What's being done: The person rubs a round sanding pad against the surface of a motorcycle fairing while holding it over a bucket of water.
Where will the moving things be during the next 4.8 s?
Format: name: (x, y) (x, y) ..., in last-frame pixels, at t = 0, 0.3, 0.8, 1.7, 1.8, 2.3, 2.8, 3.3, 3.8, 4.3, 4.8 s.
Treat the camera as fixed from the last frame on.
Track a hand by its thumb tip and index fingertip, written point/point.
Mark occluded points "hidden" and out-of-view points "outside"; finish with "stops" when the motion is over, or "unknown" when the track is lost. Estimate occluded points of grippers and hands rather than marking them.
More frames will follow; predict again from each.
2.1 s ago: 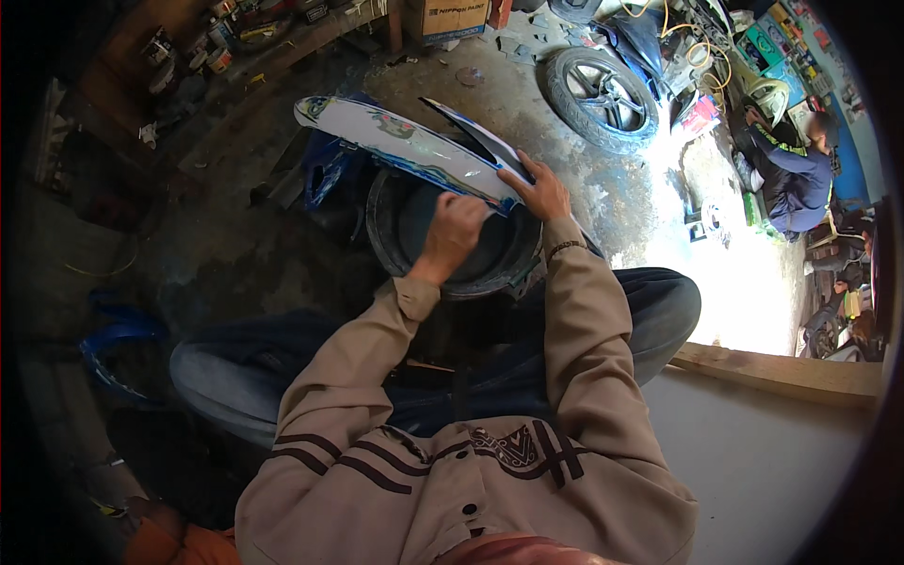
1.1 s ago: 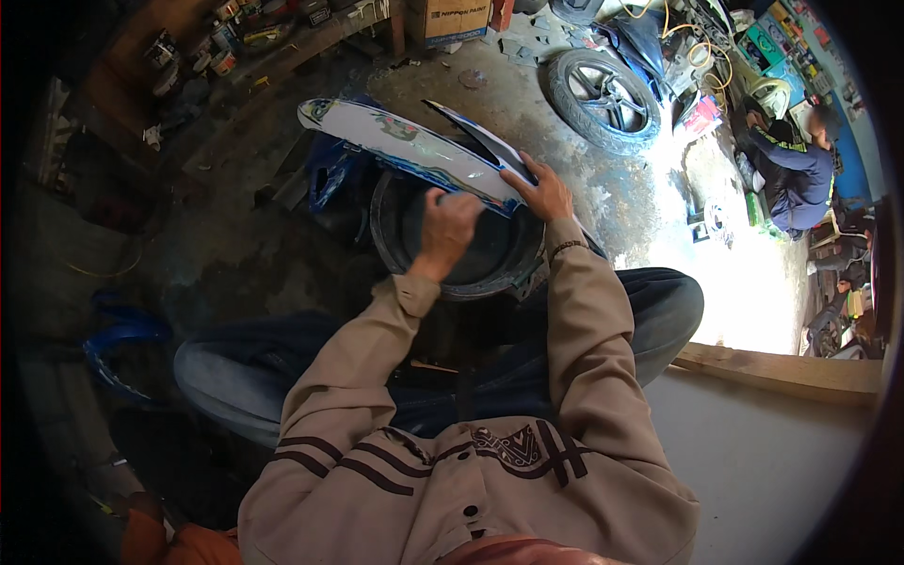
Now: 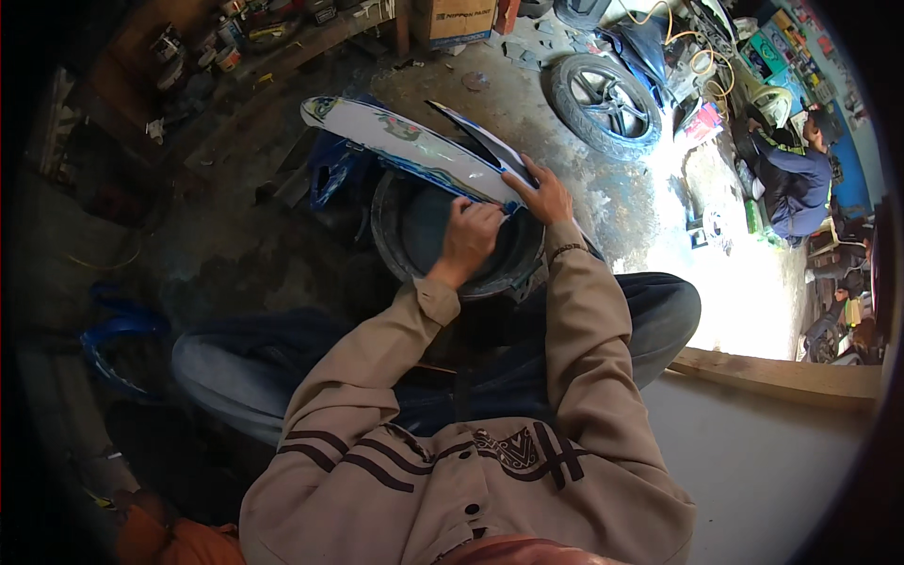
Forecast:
round grey sanding pad: (484, 208) (425, 182) (423, 181) (439, 184) (440, 184) (447, 187) (474, 201) (476, 205) (438, 185) (424, 174) (418, 177)
left hand: (491, 213)/(495, 212) (447, 192)/(447, 190) (445, 192)/(446, 189) (453, 190)/(451, 186) (453, 190)/(451, 185) (462, 192)/(459, 189) (482, 209)/(481, 203) (488, 215)/(487, 214) (452, 194)/(453, 188) (431, 185)/(439, 175) (434, 191)/(440, 179)

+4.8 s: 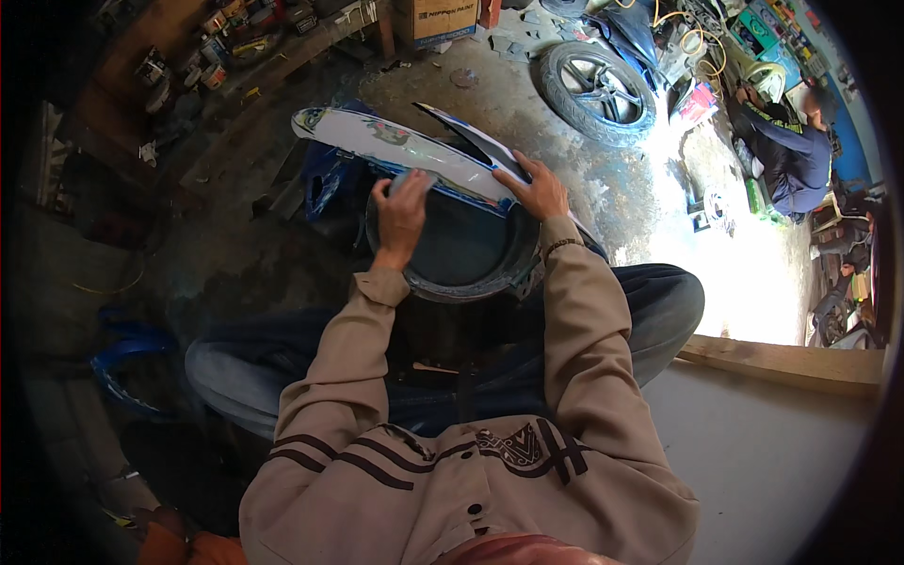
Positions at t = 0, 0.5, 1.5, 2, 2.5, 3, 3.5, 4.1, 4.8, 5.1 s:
round grey sanding pad: (411, 181) (410, 174) (425, 186) (431, 191) (422, 183) (419, 181) (394, 171) (449, 196) (397, 168) (426, 182)
left hand: (428, 193)/(433, 181) (421, 185)/(427, 174) (429, 195)/(437, 187) (435, 199)/(444, 193) (427, 192)/(435, 183) (427, 190)/(433, 181) (414, 182)/(419, 172) (446, 204)/(452, 196) (415, 180)/(416, 174) (432, 190)/(435, 186)

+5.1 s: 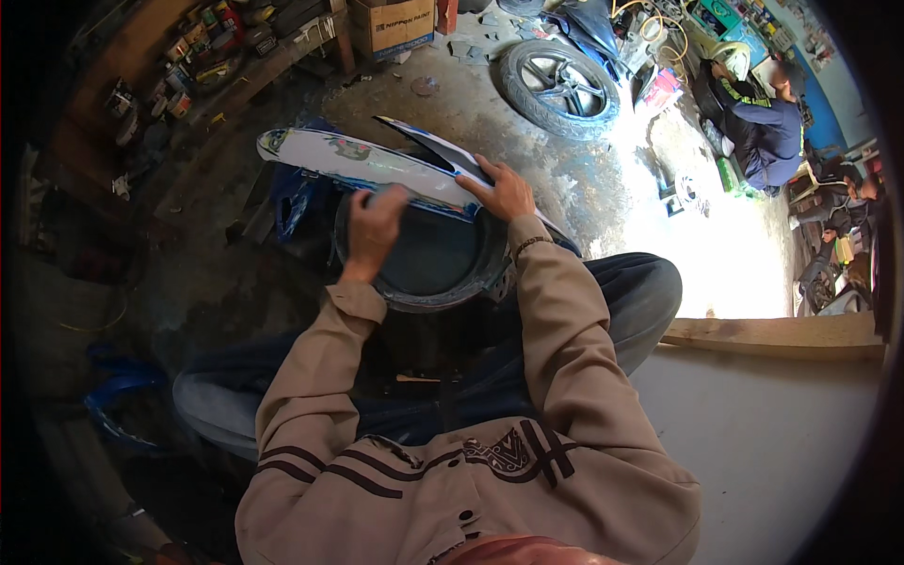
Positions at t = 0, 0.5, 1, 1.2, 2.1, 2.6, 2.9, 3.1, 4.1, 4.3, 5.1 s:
round grey sanding pad: (391, 195) (378, 188) (415, 208) (375, 189) (411, 204) (364, 186) (393, 196) (396, 197) (376, 189) (393, 194) (360, 186)
left hand: (398, 202)/(400, 198) (391, 198)/(394, 190) (409, 213)/(415, 204) (389, 200)/(391, 191) (402, 208)/(408, 199) (387, 202)/(390, 191) (398, 207)/(403, 199) (401, 207)/(405, 200) (384, 194)/(385, 185) (401, 203)/(402, 195) (372, 193)/(374, 185)

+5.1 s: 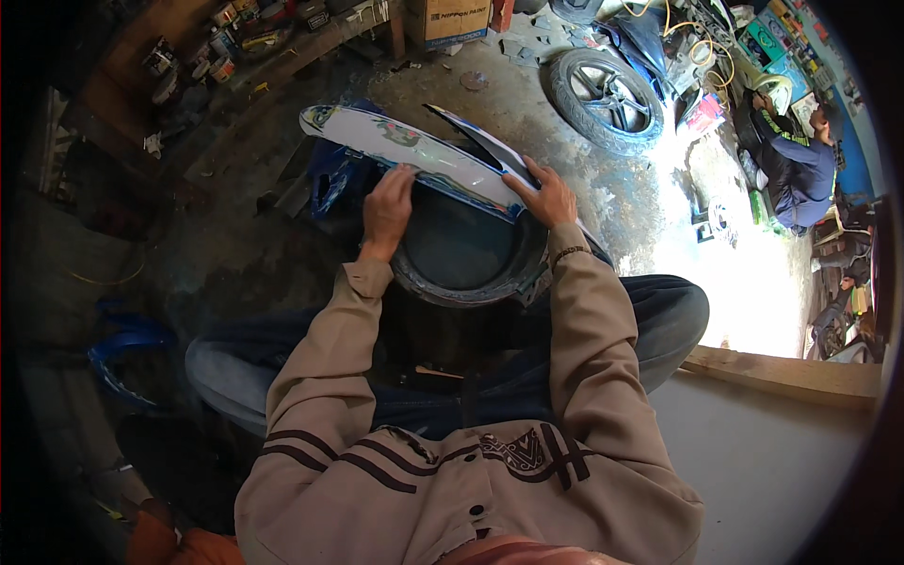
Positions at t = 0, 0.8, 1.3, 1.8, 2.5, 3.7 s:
round grey sanding pad: (404, 172) (441, 187) (421, 180) (405, 176) (452, 202) (392, 172)
left hand: (416, 181)/(419, 173) (443, 194)/(445, 190) (435, 192)/(441, 184) (426, 190)/(434, 181) (460, 207)/(465, 201) (412, 178)/(415, 172)

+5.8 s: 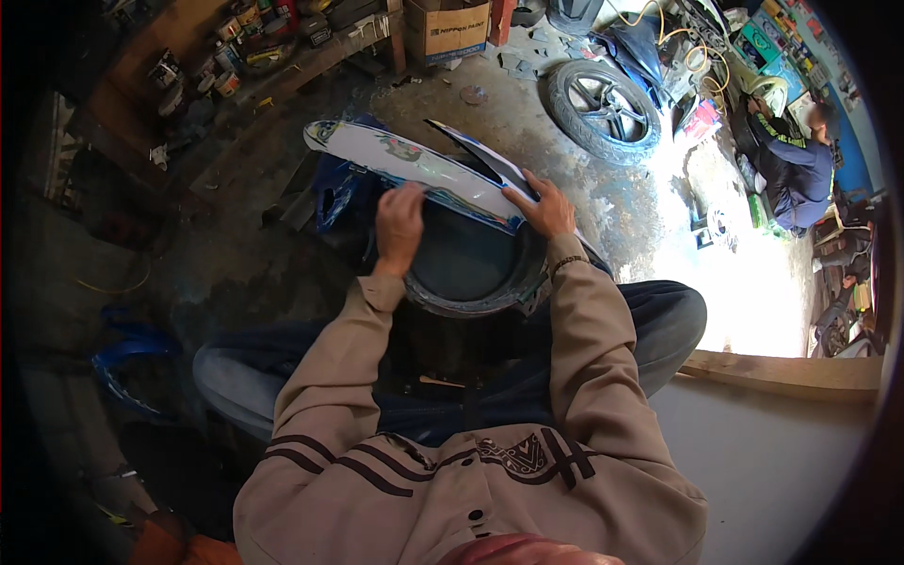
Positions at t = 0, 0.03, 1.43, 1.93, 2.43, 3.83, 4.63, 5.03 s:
round grey sanding pad: (410, 191) (421, 195) (451, 211) (400, 192) (429, 202) (455, 214) (396, 190) (392, 188)
left hand: (426, 198)/(429, 191) (438, 204)/(441, 197) (454, 217)/(461, 210) (430, 202)/(435, 196) (442, 206)/(445, 197) (464, 219)/(467, 212) (416, 196)/(419, 189) (415, 195)/(416, 187)

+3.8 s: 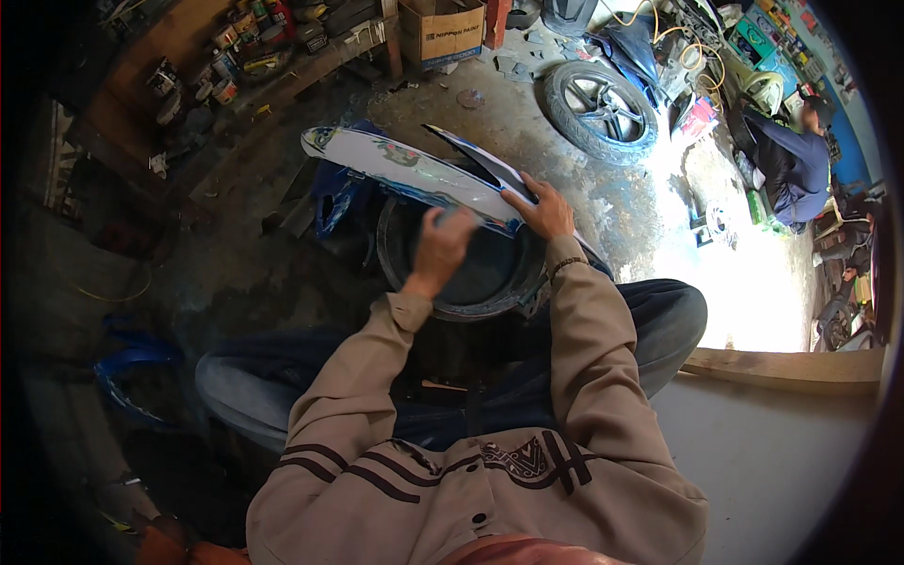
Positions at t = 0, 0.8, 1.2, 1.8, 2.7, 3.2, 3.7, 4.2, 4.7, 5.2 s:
round grey sanding pad: (453, 218) (395, 195) (391, 194) (436, 212) (412, 199) (411, 197) (409, 194) (414, 200) stops
left hand: (463, 222)/(466, 215) (414, 201)/(417, 194) (414, 200)/(415, 192) (450, 219)/(455, 211) (428, 204)/(431, 199) (431, 204)/(431, 197) (424, 196)/(426, 191) (430, 208)/(432, 201) stops

